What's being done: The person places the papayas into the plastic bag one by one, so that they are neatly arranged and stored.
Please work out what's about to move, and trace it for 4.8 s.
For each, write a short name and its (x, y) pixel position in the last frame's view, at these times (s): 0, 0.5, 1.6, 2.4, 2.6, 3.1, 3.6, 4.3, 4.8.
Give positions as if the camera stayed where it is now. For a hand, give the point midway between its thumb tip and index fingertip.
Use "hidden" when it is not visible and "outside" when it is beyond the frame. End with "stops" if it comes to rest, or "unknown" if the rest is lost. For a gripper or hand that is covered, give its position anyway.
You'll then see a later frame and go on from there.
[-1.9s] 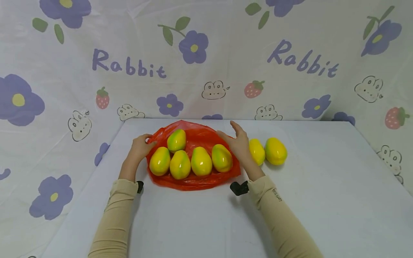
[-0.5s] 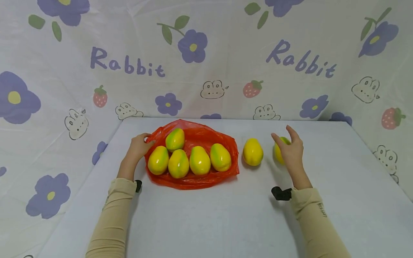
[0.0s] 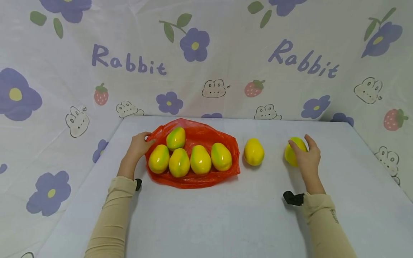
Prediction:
yellow papaya with green patch: (296, 151) (301, 152) (293, 145) (268, 133) (260, 131) (241, 127) (220, 126) (200, 130) (194, 133)
right hand: (294, 136) (297, 141) (290, 136) (267, 126) (260, 123) (240, 120) (221, 119) (203, 123) (197, 126)

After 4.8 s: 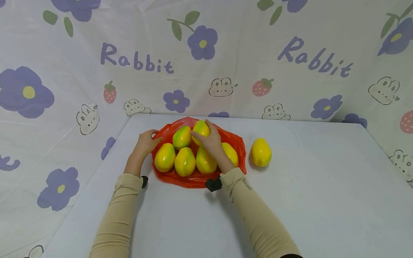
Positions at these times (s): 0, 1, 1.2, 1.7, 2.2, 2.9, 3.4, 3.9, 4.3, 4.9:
right hand: (204, 126) (201, 125) (203, 125) (202, 126) (204, 126) (203, 128) (209, 122) (221, 122) (235, 123) (258, 130)

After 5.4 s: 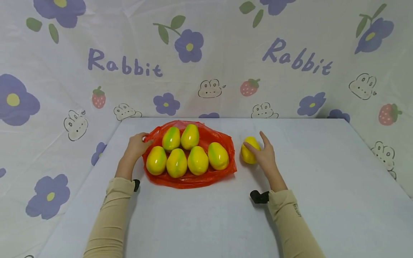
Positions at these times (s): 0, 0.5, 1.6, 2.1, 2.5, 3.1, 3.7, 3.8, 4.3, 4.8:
yellow papaya: (250, 150) (250, 150) (252, 145) (249, 140) (238, 134) (219, 130) (208, 134) (208, 133) (205, 133) (204, 133)

